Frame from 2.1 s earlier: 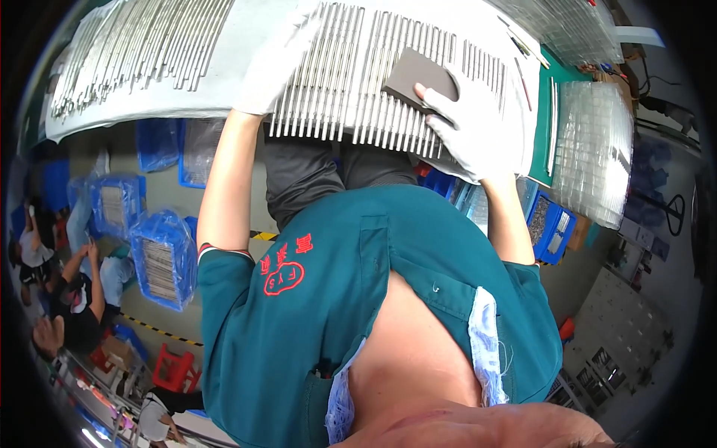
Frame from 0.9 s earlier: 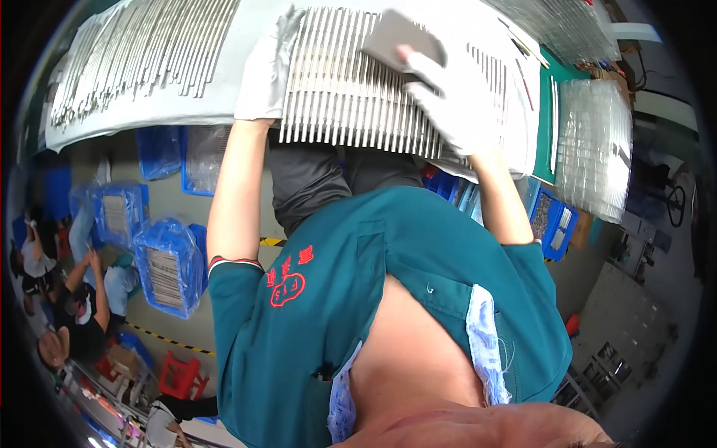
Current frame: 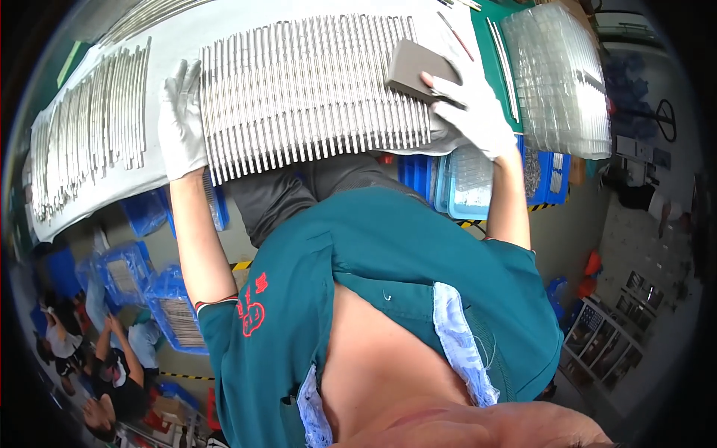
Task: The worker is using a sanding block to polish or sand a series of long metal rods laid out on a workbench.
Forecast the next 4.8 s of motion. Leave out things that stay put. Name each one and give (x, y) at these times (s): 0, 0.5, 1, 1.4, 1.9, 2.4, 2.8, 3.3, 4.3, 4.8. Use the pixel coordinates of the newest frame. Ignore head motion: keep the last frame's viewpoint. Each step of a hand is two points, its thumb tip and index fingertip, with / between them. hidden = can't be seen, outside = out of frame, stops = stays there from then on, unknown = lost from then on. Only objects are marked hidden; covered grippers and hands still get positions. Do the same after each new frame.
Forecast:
dark gray sanding block: (422, 72) (398, 79) (415, 16) (456, 37) (467, 44) (480, 48) (486, 49) (486, 51) (480, 49) (479, 50)
row of long metal rods: (314, 90) (310, 90) (315, 89) (314, 89) (319, 86) (314, 90) (313, 90) (316, 86) (325, 87) (332, 90)
left hand: (160, 83)/(186, 64) (162, 81)/(184, 63) (196, 88)/(194, 67) (238, 82)/(208, 75) (232, 59)/(211, 45) (256, 33)/(233, 23) (274, 28)/(261, 14) (272, 32)/(258, 7) (340, 33)/(330, 8) (362, 36)/(343, 21)
right hand: (438, 106)/(424, 78) (417, 106)/(393, 87) (408, 53)/(421, 16) (442, 67)/(469, 41) (451, 70)/(480, 48) (463, 76)/(496, 57) (465, 74)/(506, 61) (462, 75)/(507, 61) (457, 76)/(503, 59) (452, 79)/(500, 62)

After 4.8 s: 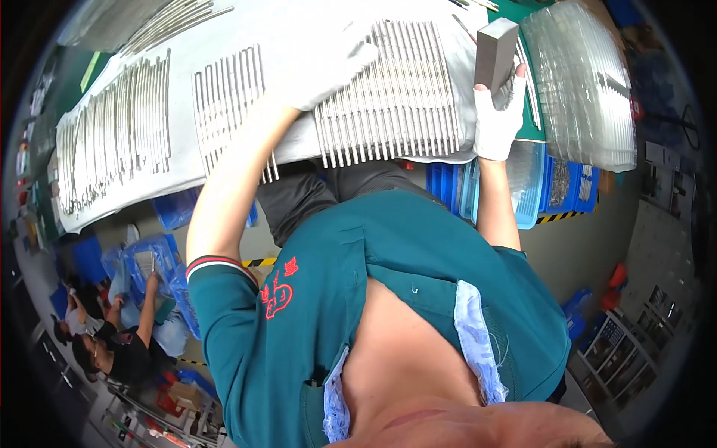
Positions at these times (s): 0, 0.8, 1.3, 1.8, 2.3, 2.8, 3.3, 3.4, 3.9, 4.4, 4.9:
row of long metal rods: (347, 99) (335, 101) (341, 100) (339, 93) (320, 97) (307, 97) (305, 101) (305, 101) (307, 101) (309, 100) (314, 99)
left hand: (373, 44)/(355, 28) (378, 63)/(380, 30) (345, 61)/(341, 26) (430, 73)/(433, 39) (441, 126)/(451, 102) (386, 156)/(381, 111) (429, 171)/(443, 123) (434, 170)/(448, 123) (409, 173)/(418, 119) (370, 175)/(359, 115) (408, 174)/(416, 120)

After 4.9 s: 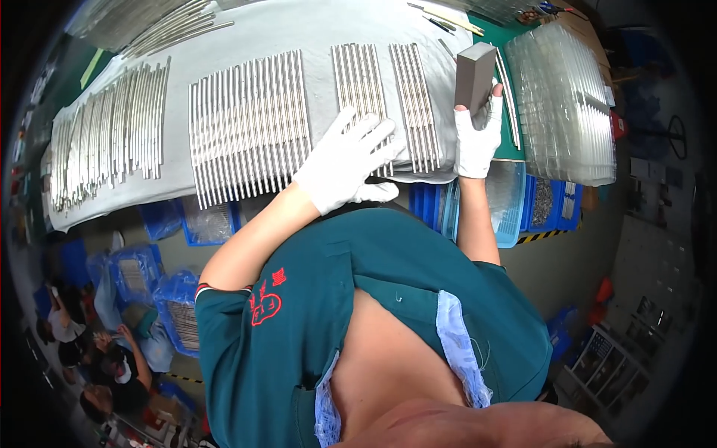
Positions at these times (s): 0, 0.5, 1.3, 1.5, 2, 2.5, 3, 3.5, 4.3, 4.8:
row of long metal rods: (305, 116) (301, 118) (306, 117) (314, 115) (306, 118) (325, 113) (315, 115) (328, 112) stops
left hand: (391, 192)/(400, 141) (368, 192)/(368, 139) (355, 188)/(343, 133) (363, 191)/(356, 136) (333, 191)/(317, 138) (283, 179)/(253, 137) (317, 190)/(292, 137) (261, 170)/(226, 134) (294, 178)/(282, 143) (298, 181)/(293, 139)

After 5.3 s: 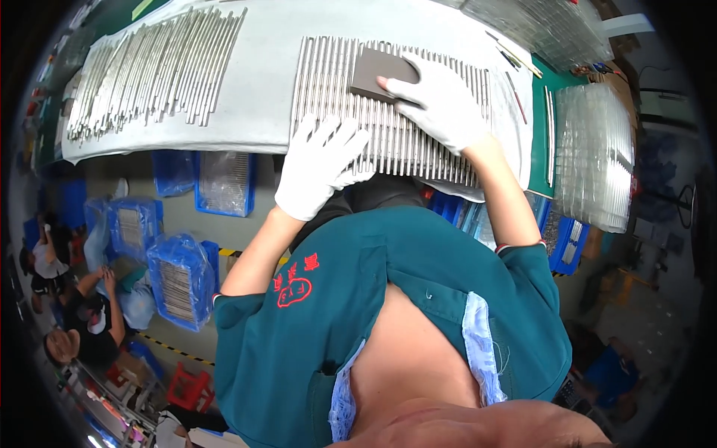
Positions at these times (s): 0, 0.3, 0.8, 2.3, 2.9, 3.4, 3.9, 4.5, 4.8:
dark gray sanding block: (382, 75) (391, 78) (439, 97) (419, 79) (446, 97) (400, 97) (382, 89) (340, 64) (362, 77)
left hand: (365, 172)/(359, 132) (366, 170)/(363, 136) (369, 173)/(364, 134) (335, 132)/(326, 101) (334, 124)/(315, 87) (326, 122)/(296, 80) (327, 122)/(296, 81) (329, 119)/(301, 81) (328, 117)/(303, 82)
right hand: (398, 103)/(381, 79) (406, 103)/(387, 81) (452, 128)/(443, 100) (430, 106)/(411, 82) (459, 130)/(443, 105) (410, 122)/(392, 103) (397, 113)/(374, 92) (361, 93)/(341, 73) (378, 102)/(357, 81)

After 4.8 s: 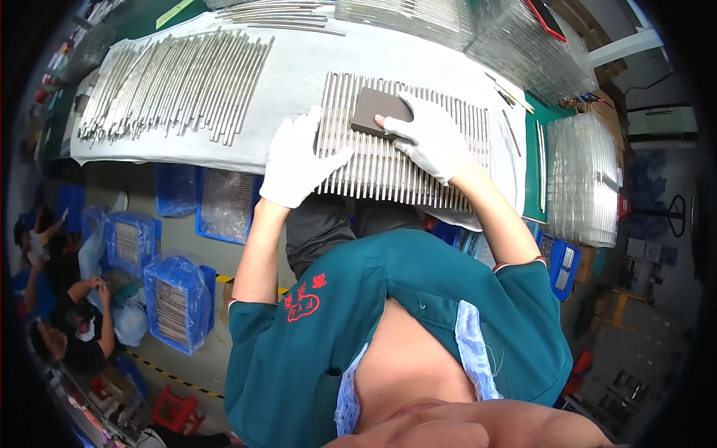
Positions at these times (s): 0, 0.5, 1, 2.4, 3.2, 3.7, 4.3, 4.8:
dark gray sanding block: (381, 114) (425, 125) (530, 141) (532, 151) (491, 130) (381, 137) (377, 134) (406, 144)
left hand: (349, 149)/(328, 114) (347, 149)/(324, 115) (343, 135)/(319, 112) (345, 207)/(329, 154) (335, 195)/(347, 163) (347, 194)/(352, 170) stops
right hand: (393, 139)/(376, 117) (433, 153)/(419, 127) (510, 159)/(537, 145) (510, 167)/(539, 158) (477, 164)/(490, 140) (395, 166)/(379, 145) (397, 162)/(378, 139) (421, 174)/(404, 153)

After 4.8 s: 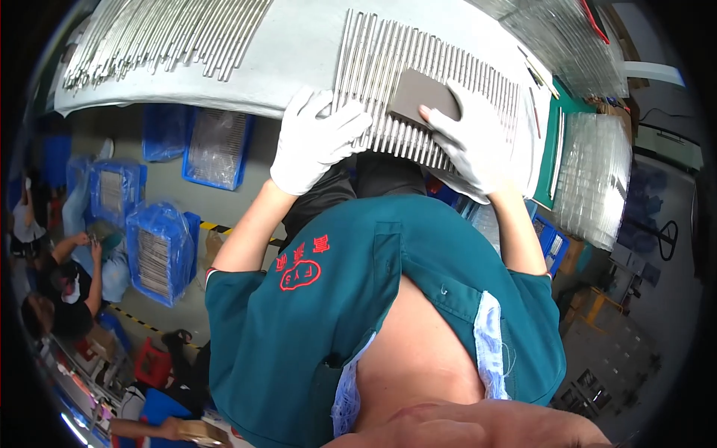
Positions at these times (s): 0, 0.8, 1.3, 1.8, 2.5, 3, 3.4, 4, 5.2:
dark gray sanding block: (425, 100) (390, 78) (410, 83) (552, 134) stops
left hand: (357, 145)/(364, 120) (364, 112)/(341, 57) (360, 112)/(340, 59) (363, 150)/(351, 85) (380, 169)/(379, 100) (388, 163)/(394, 100) (384, 161)/(388, 99) (360, 149)/(352, 89) (347, 155)/(327, 96)
right hand: (436, 133)/(421, 108) (410, 116)/(395, 89) (425, 118)/(410, 92) (528, 150)/(556, 142) (523, 147)/(553, 142) (520, 143)/(554, 141) (519, 142)/(554, 141) (523, 146)/(554, 144) (528, 146)/(557, 147)

